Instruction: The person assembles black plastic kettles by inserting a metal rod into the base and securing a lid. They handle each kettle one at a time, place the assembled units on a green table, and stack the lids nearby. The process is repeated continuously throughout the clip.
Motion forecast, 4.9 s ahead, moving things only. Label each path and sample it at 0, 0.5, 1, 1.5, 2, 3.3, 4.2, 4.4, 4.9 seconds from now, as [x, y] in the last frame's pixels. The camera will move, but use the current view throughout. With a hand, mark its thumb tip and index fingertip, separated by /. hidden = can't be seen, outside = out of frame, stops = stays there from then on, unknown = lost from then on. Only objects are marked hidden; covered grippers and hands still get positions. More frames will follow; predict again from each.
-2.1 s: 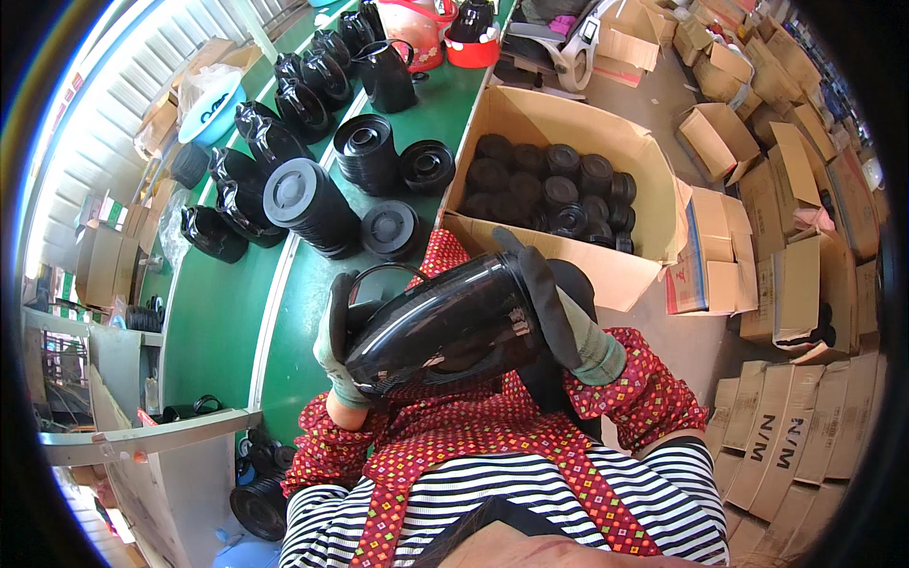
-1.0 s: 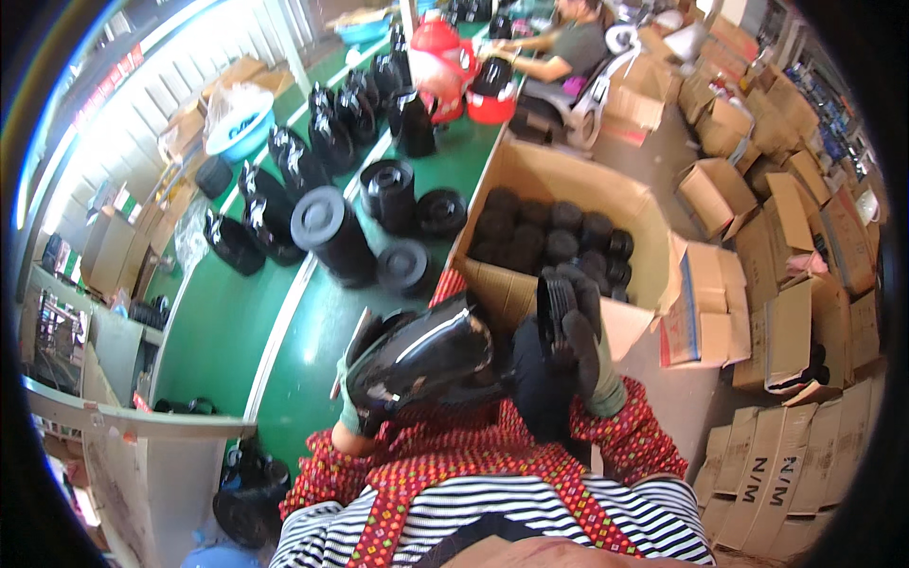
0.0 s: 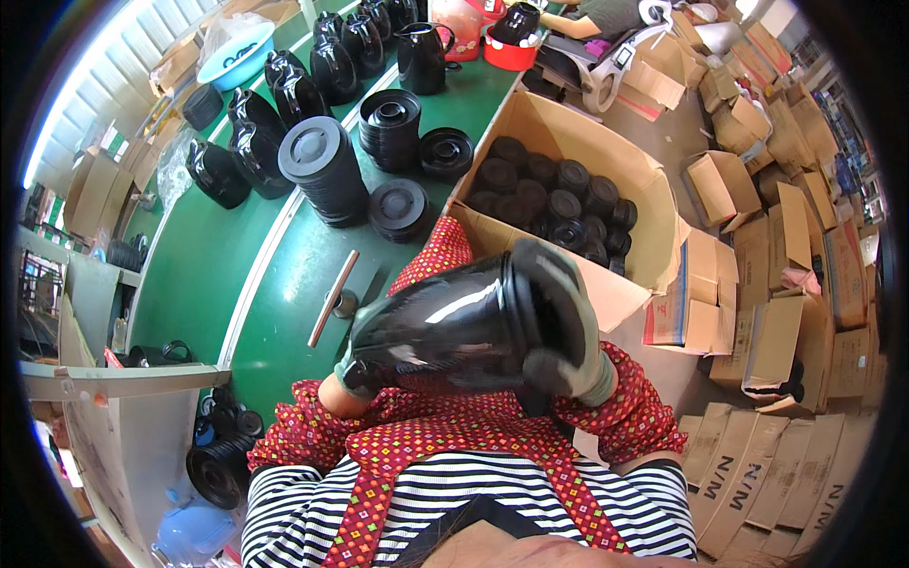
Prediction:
glossy black kettle: [438, 329] [438, 320] [453, 332] [451, 319] [448, 301] [437, 312] [443, 291] [488, 320] [489, 363]
round black base lid: [531, 315] [539, 323] [553, 340] [551, 326] [550, 303] hidden hidden hidden [488, 321]
left hand: [434, 328]/[428, 284] [401, 316]/[384, 245] [407, 306]/[396, 237] [422, 323]/[419, 258] [407, 295]/[408, 246] [401, 318]/[421, 218] [444, 348]/[437, 293] [466, 389]/[444, 333] [339, 330]/[316, 275]
right hand: [519, 353]/[524, 256] [568, 333]/[534, 245] [573, 330]/[542, 251] [561, 376]/[544, 257] [569, 293]/[530, 239] [464, 356]/[452, 277] [499, 315]/[524, 249] [530, 304]/[534, 270] [484, 317]/[490, 288]

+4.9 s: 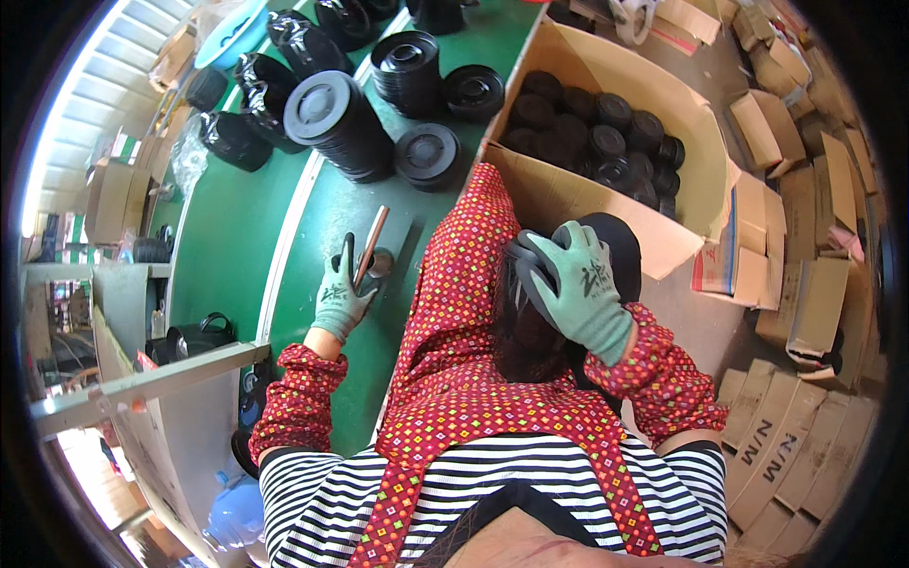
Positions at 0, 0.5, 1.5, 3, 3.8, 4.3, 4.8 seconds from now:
glossy black kettle: [534, 319] [528, 287] hidden [541, 291] stops
round black base lid: [533, 273] [530, 248] hidden [542, 255] stops
metal T-handle wrench: [374, 251] [410, 212] [562, 216] [538, 202] [551, 216] [535, 218] [546, 213]
left hand: [376, 288]/[346, 234] [403, 238]/[393, 195] [566, 223]/[592, 182] [525, 209]/[527, 147] [523, 222]/[529, 194] [511, 195]/[514, 183] [524, 199]/[526, 164]
right hand: [528, 269]/[532, 237] [554, 233]/[528, 205] [528, 209]/[514, 188] [562, 207]/[549, 192] [543, 212]/[517, 190] [545, 221]/[555, 220] [517, 159]/[474, 161]

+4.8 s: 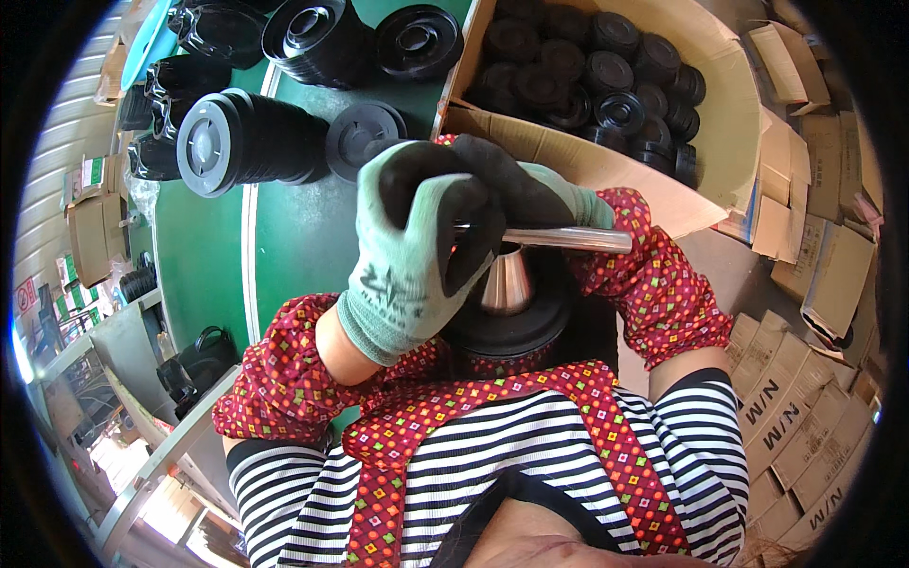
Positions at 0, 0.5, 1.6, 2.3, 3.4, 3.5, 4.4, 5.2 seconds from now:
glossy black kettle: [507, 355] hidden hidden [506, 344] [343, 262] [302, 244] [196, 178] [196, 178]
metal T-handle wrench: [508, 256] [474, 257] [490, 291] [327, 253] [293, 323] stops
glossy black kettle: [207, 358] [207, 358] [207, 358] [207, 358] [207, 358] [207, 358] [207, 358] [268, 262]
left hand: [481, 222]/[477, 181] [622, 289]/[605, 225] [575, 426]/[619, 379] [340, 232]/[335, 206] [329, 391]/[316, 368] [272, 349]/[276, 330] [198, 295]/[176, 338] [299, 352]/[275, 347]
right hand: [468, 159]/[407, 171] [471, 238]/[456, 225] [481, 261]/[475, 237] [563, 275]/[535, 241] [398, 269]/[365, 215] [387, 242]/[372, 213] [400, 288]/[378, 259] [271, 323]/[286, 238]

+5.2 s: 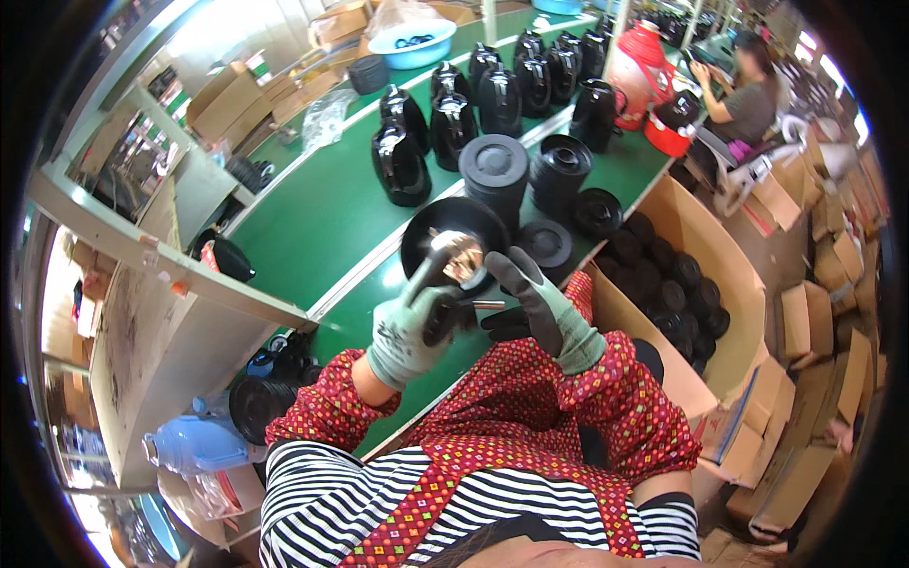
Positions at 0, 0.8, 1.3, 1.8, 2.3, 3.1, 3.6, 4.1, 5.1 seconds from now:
glossy black kettle: [454, 256] [504, 384] [461, 353] [507, 342] [545, 351] [553, 376] [568, 377] [571, 375] [540, 382]
round black base lid: [544, 244] [544, 244] [539, 251] [578, 322] [630, 357] [631, 397] [637, 405] [640, 406] [613, 402]
left hand: [447, 317]/[452, 294] [495, 374]/[526, 366] [449, 326]/[466, 311] [497, 344]/[524, 335] [508, 347]/[507, 314] [520, 341]/[531, 311] [534, 350]/[551, 314] [546, 354]/[564, 305] [537, 384]/[558, 357]
right hand: [502, 270]/[501, 250] [567, 387]/[519, 325] [522, 269]/[532, 225] [559, 360]/[582, 280] [638, 358]/[625, 314] [644, 328]/[579, 336] [658, 336]/[598, 331] [654, 352]/[613, 327] [571, 457]/[602, 379]

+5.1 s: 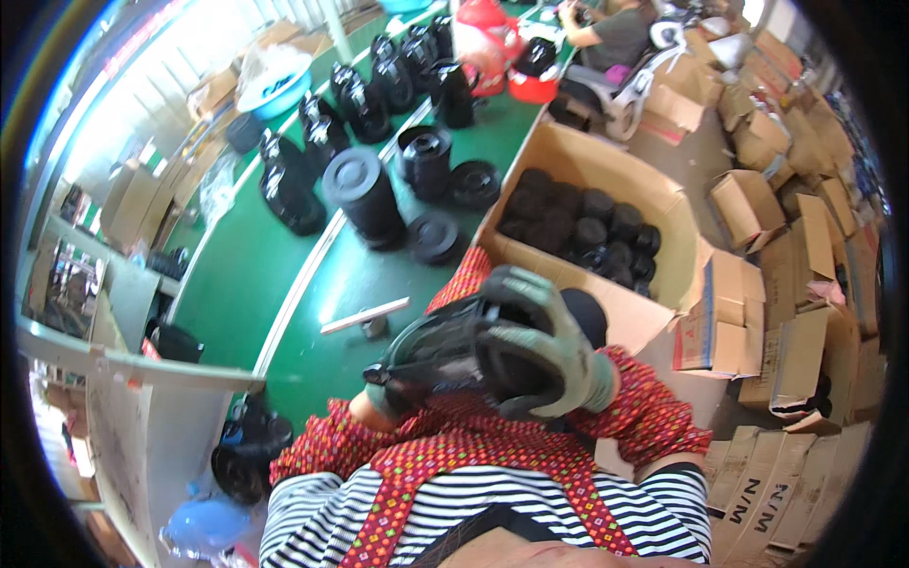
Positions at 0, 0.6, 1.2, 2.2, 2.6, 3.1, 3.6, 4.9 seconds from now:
metal T-handle wrench: [368, 318] [368, 318] [368, 318] [368, 318] [374, 318] [449, 266] hidden [522, 285]
glossy black kettle: [447, 355] [449, 325] [481, 331] [530, 321] [512, 370] [523, 331] stops
round black base lid: [511, 348] [531, 337] hidden hidden [521, 329] [514, 310] stops
left hand: [454, 358]/[469, 326] [397, 299]/[403, 278] [453, 390]/[477, 312] [465, 407]/[456, 349] [351, 347]/[352, 300] [407, 297]/[422, 256] [575, 338]/[597, 306] [511, 311]/[509, 262]
right hand: [498, 416]/[482, 330] [514, 320]/[525, 275] [509, 376]/[493, 310] [587, 299]/[585, 281] [521, 330]/[525, 313] [531, 300]/[516, 263] [513, 276]/[499, 272] [520, 330]/[528, 285]

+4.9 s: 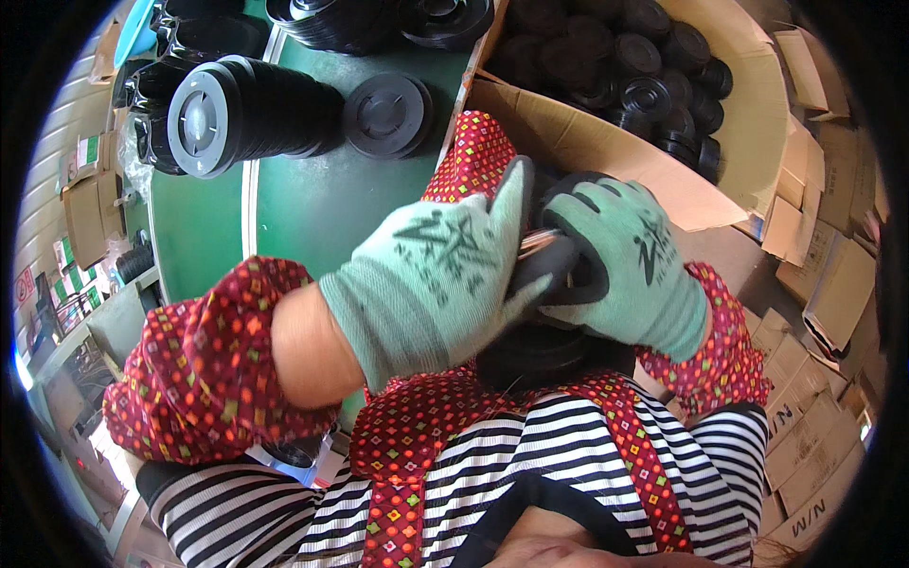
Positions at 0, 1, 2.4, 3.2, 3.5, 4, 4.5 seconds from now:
metal T-handle wrench: [537, 244] [433, 170] [341, 262] stops
glossy black kettle: [537, 376] [506, 371] [164, 170] [166, 156] stops
round black base lid: [534, 351] [539, 278] hidden hidden hidden hidden hidden
glossy black kettle: hidden [177, 312] [177, 312] [163, 302] [172, 264] [296, 327] [390, 332]
left hand: [517, 281]/[516, 171] [395, 193]/[393, 177] [183, 141]/[189, 147] [168, 281]/[166, 298] [173, 263]/[167, 270] [330, 376]/[305, 369] [365, 319]/[348, 241]
right hand: [533, 293]/[550, 213] [566, 316]/[564, 249] [413, 261]/[390, 233] [407, 275]/[381, 251] [393, 274]/[371, 242] [303, 302]/[311, 264] [457, 351]/[416, 291]

